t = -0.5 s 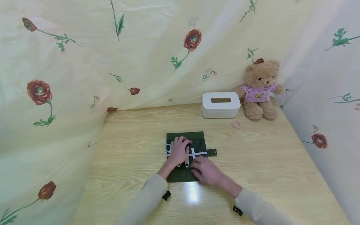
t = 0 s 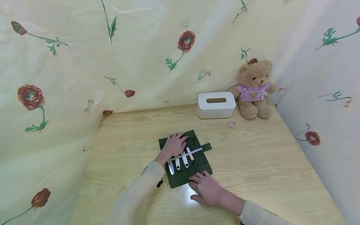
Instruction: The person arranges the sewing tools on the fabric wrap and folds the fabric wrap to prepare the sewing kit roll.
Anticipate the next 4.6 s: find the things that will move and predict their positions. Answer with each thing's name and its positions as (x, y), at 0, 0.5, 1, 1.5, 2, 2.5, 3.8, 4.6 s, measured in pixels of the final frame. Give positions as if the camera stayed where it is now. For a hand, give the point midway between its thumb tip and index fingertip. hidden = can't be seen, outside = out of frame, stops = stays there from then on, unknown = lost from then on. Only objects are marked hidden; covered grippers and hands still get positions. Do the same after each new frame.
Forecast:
dark green fabric wrap with sewing tools: (185, 158) (187, 159) (190, 159) (189, 158) (190, 157) (188, 153) (188, 152) (188, 149)
left hand: (192, 140) (180, 144) (176, 155) (178, 168) (178, 167) (174, 156) (187, 164) (181, 153)
right hand: (196, 191) (209, 174) (216, 164) (216, 167) (215, 164) (216, 156) (209, 161) (210, 149)

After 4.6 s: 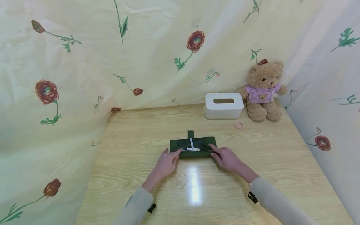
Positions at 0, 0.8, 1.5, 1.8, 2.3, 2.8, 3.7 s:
left hand: (186, 152) (184, 141) (195, 155) stops
right hand: (216, 149) (215, 137) (215, 141) (202, 135) (199, 141) (199, 146) (199, 150)

